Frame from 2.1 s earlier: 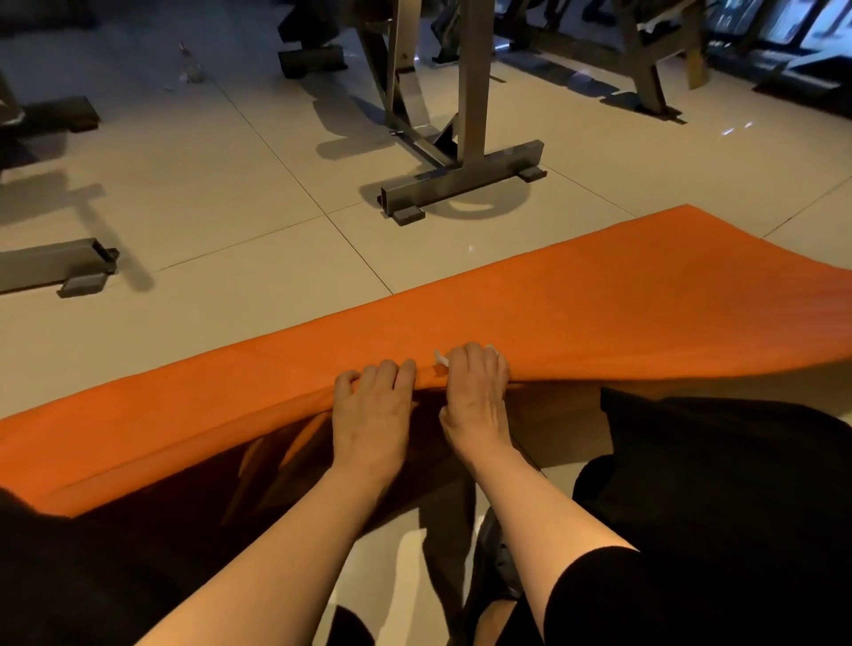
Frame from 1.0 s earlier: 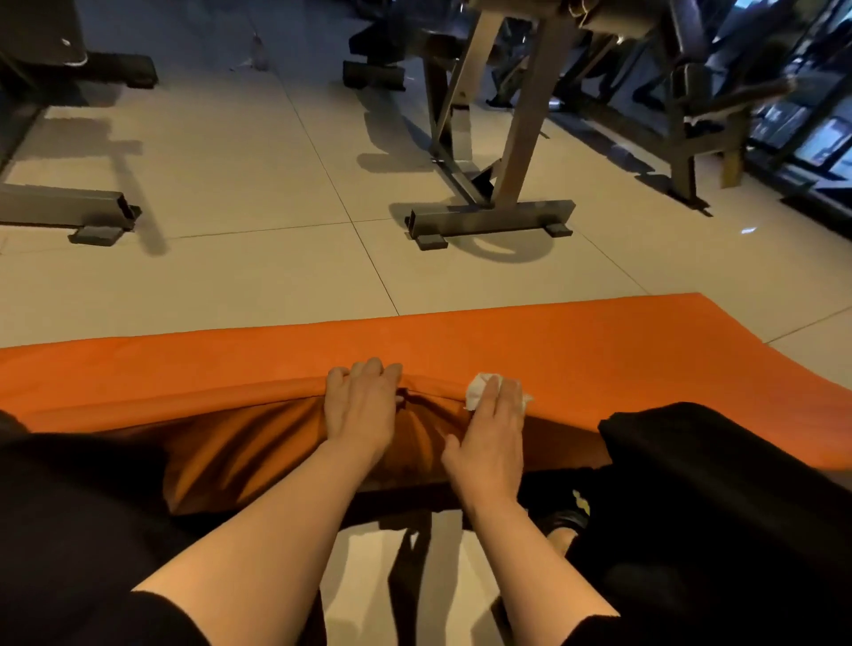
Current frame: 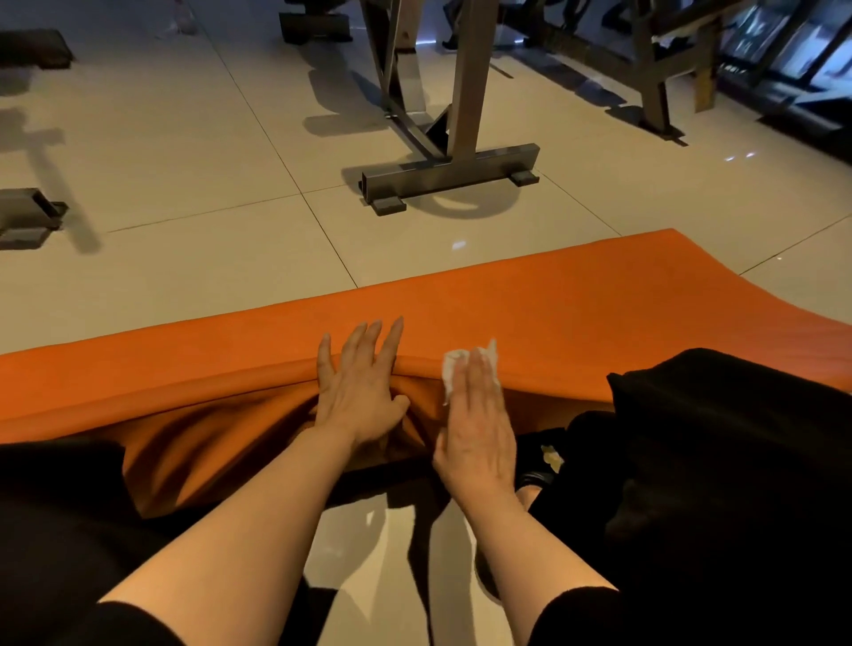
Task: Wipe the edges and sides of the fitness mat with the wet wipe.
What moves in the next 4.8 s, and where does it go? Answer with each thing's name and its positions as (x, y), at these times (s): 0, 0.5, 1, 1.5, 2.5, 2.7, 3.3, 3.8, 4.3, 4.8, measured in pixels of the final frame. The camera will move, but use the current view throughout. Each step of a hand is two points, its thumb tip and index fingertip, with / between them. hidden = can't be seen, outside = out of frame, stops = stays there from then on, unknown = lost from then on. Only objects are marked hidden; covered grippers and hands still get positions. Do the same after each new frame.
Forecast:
orange fitness mat: (399, 313) (426, 317) (430, 316) (428, 326) (485, 315) (477, 318) (466, 329) (498, 311) stops
white wet wipe: (469, 365) (559, 363) (536, 326) (483, 346) (598, 337) (624, 338) (605, 348) (601, 333) (610, 330) (639, 334)
left hand: (405, 387)/(394, 312) (414, 355)/(408, 318) (466, 355)/(449, 343) (453, 356)/(446, 350) (521, 345)/(512, 325) (520, 344)/(510, 327) (518, 351)/(511, 339) (508, 335)/(500, 321) (579, 365)/(571, 310) (576, 357)/(569, 306)
right hand: (446, 440)/(465, 358) (510, 424)/(558, 358) (493, 397)/(522, 319) (482, 411)/(480, 340) (571, 392)/(605, 323) (583, 389)/(619, 325) (588, 405)/(607, 335) (589, 391)/(602, 325) (597, 379)/(614, 318) (622, 377)/(641, 319)

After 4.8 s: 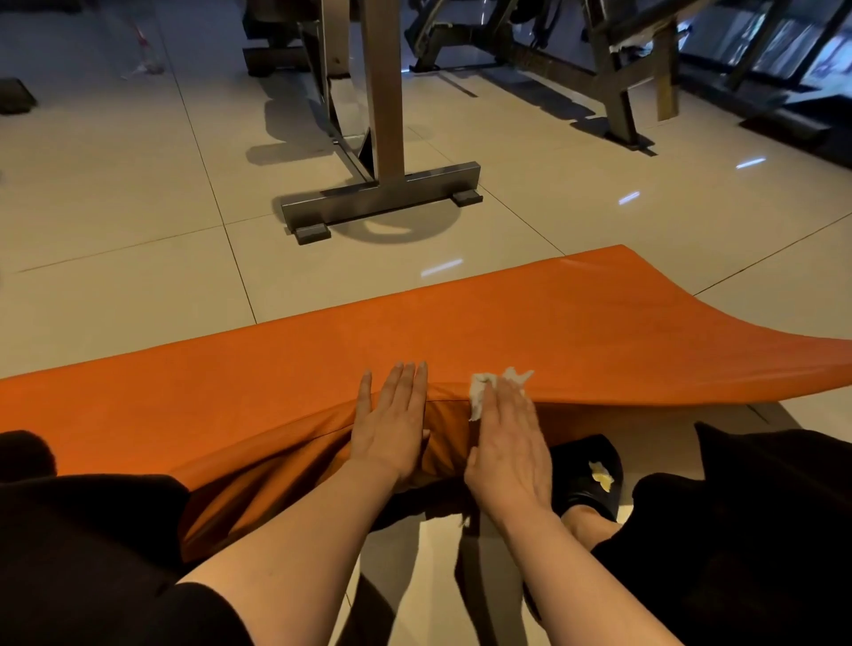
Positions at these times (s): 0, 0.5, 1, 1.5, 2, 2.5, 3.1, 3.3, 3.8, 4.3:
orange fitness mat: (333, 366) (327, 367) (330, 376) (343, 372) (347, 384) (388, 370) (393, 357) (391, 349) (352, 344) (379, 343)
white wet wipe: (495, 386) (540, 390) (545, 349) (560, 376) (600, 377) (578, 357) (619, 336) (561, 301) (518, 254) (579, 226)
left hand: (430, 413)/(418, 353) (429, 414)/(418, 353) (459, 385)/(444, 366) (458, 396)/(448, 380) (462, 405)/(460, 374) (533, 372)/(520, 372) (522, 356)/(519, 352) (507, 326)/(504, 311) (468, 283)/(465, 274) (495, 303)/(478, 286)
right hand: (475, 438)/(496, 368) (503, 442)/(542, 379) (488, 414)/(529, 349) (499, 424)/(546, 364) (537, 439)/(588, 368) (591, 430)/(556, 349) (595, 409)/(612, 321) (532, 382)/(536, 296) (510, 348)/(494, 254) (529, 301)/(555, 222)

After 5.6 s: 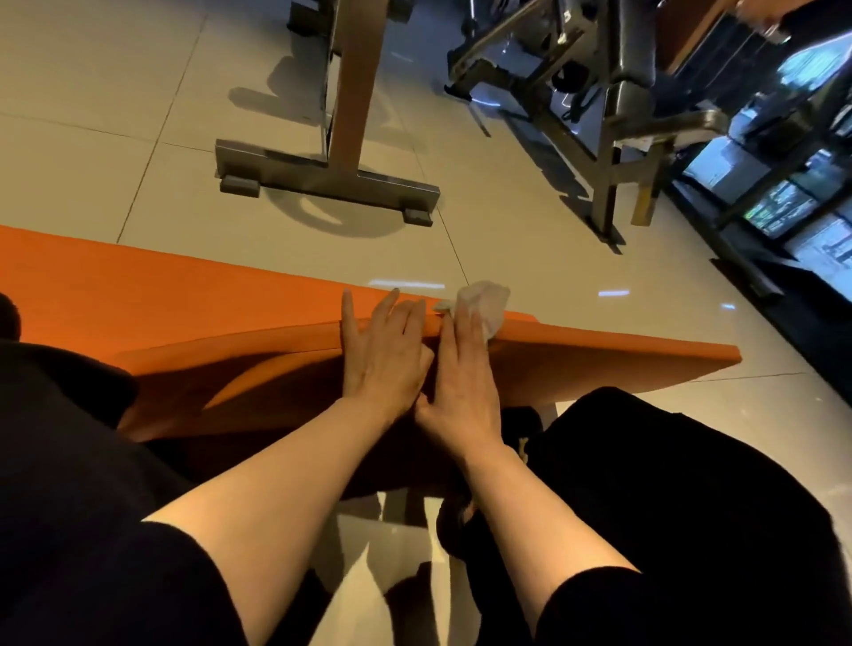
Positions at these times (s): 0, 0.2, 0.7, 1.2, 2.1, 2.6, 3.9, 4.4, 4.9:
orange fitness mat: (253, 340) (270, 333) (293, 345) (321, 355) (380, 359) (395, 358) (414, 366) (394, 366) (402, 372)
white wet wipe: (478, 305) (534, 317) (573, 331) (557, 332) (603, 346) (623, 350) (716, 373) (602, 353) (655, 352)
left hand: (422, 336)/(420, 290) (426, 336)/(422, 285) (414, 374)/(451, 324) (462, 385)/(489, 321) (509, 387)/(519, 328) (528, 402)/(547, 336) (535, 408)/(546, 346) (529, 402)/(540, 339) (592, 395)/(593, 364)
right hand: (416, 382)/(451, 308) (471, 374)/(515, 307) (507, 385)/(541, 318) (507, 404)/(537, 329) (563, 412)/(583, 341) (590, 414)/(602, 341) (666, 410)/(701, 355) (574, 410)/(585, 352) (614, 356)/(633, 332)

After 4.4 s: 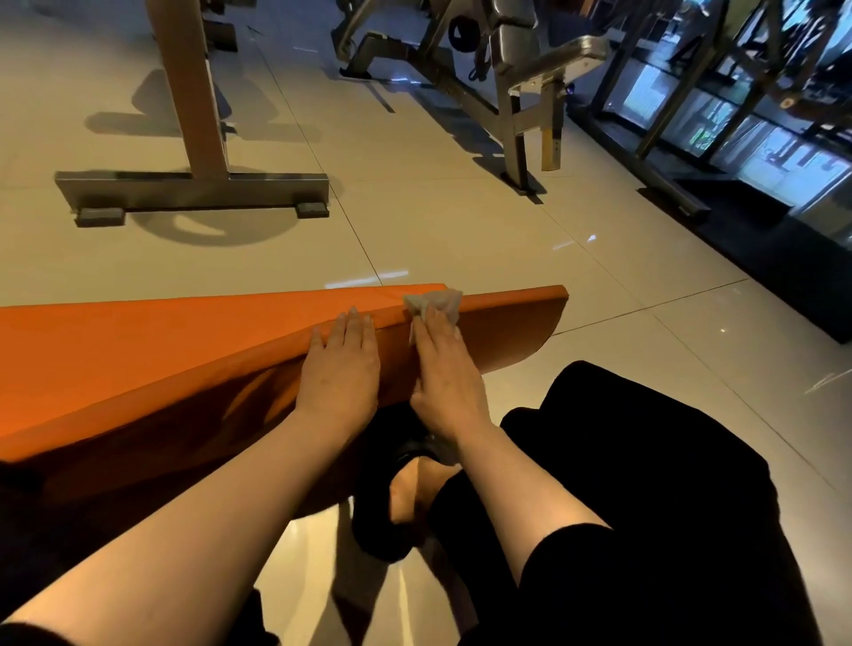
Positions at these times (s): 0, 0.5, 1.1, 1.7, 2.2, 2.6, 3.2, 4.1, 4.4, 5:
orange fitness mat: (180, 373) (188, 377) (147, 382) (150, 365) (147, 383) (94, 411) (112, 419) (91, 444) (55, 437) (5, 460)
white wet wipe: (435, 306) (492, 292) (448, 271) (457, 324) (439, 298) (411, 291) (394, 319) (378, 349) (327, 343) (319, 306)
left hand: (368, 375)/(366, 307) (430, 352)/(430, 320) (403, 404)/(390, 395) (454, 272)/(450, 276) (432, 318)/(427, 325) (382, 375)/(372, 376) (450, 423)/(416, 331) (368, 436)/(328, 345) (330, 421)/(305, 345) (354, 466)/(318, 378)
right hand: (419, 373)/(419, 310) (450, 307)/(469, 277) (421, 329)/(427, 255) (404, 371)/(421, 300) (445, 325)/(428, 275) (378, 331)/(399, 277) (395, 341)/(386, 322) (395, 386)/(345, 342) (326, 399)/(287, 356) (337, 342)/(305, 333)

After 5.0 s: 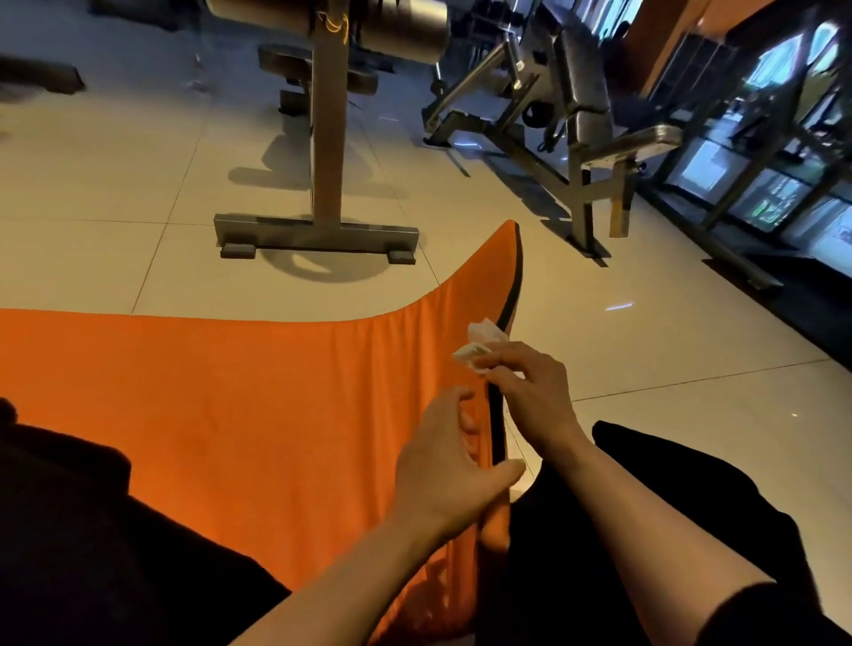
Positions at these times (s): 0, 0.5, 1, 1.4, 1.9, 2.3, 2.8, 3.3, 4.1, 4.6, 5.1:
orange fitness mat: (266, 426) (278, 420) (267, 425) (262, 415) (252, 398) (269, 391) (264, 382) (223, 299) (241, 322) (356, 353) (378, 347)
white wet wipe: (481, 341) (493, 316) (478, 317) (467, 314) (480, 285) (477, 252) (475, 223) (456, 243) (474, 176) (578, 331) (664, 289)
left hand: (524, 464)/(490, 395) (471, 408)/(450, 367) (493, 468)/(474, 442) (481, 309)/(472, 300) (485, 355)/(492, 312) (476, 370)/(486, 317) (453, 276)/(455, 233) (479, 143)/(469, 124) (450, 219)/(458, 195) (509, 341)/(537, 307) (517, 346)/(513, 323)
right hand: (490, 370)/(469, 361) (484, 346)/(475, 322) (471, 361)/(459, 327) (458, 377)/(452, 329) (485, 304)/(464, 281) (460, 287)/(451, 253) (464, 270)/(458, 222) (452, 329)/(430, 233) (465, 230)/(463, 176) (579, 375)/(573, 317) (616, 373)/(635, 302)

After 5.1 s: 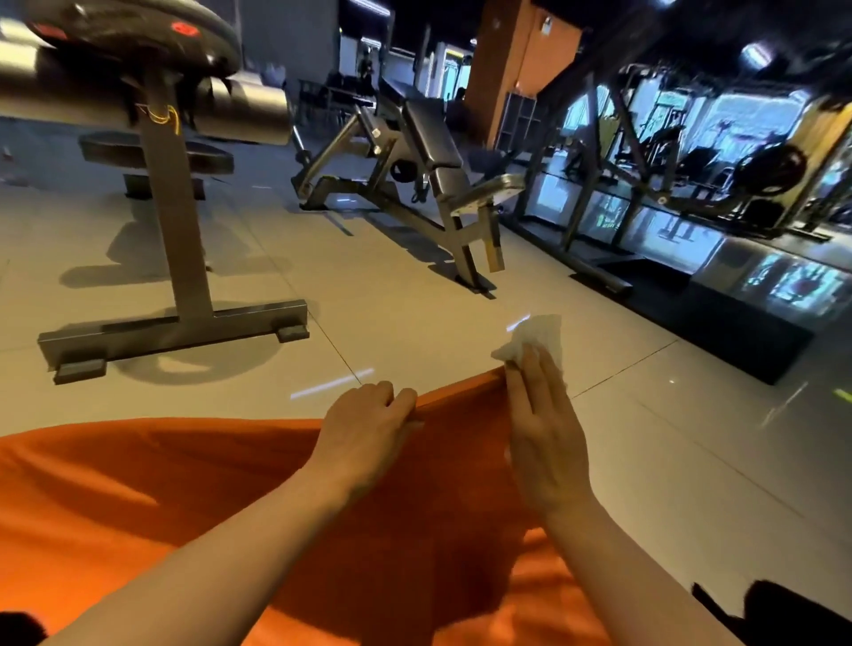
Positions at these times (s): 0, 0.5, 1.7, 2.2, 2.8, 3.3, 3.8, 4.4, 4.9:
orange fitness mat: (253, 480) (254, 560) (253, 593) (256, 587) (256, 582) (252, 579) (241, 578) (149, 556) (119, 590)
white wet wipe: (534, 342) (480, 427) (516, 450) (499, 467) (531, 439) (539, 436) (513, 450) (451, 430) (455, 407)
left hand: (414, 430)/(404, 406) (437, 483)/(429, 463) (450, 494)/(436, 463) (443, 499)/(435, 470) (461, 488)/(438, 471) (461, 486)/(440, 468) (438, 481)/(420, 468) (390, 469)/(380, 449) (388, 458)/(364, 450)
right hand: (515, 433)/(512, 361) (486, 562)/(462, 460) (505, 527)/(501, 455) (486, 563)/(490, 466) (535, 516)/(538, 439) (547, 502)/(550, 431) (479, 524)/(474, 446) (478, 502)/(455, 432) (422, 499)/(435, 424)

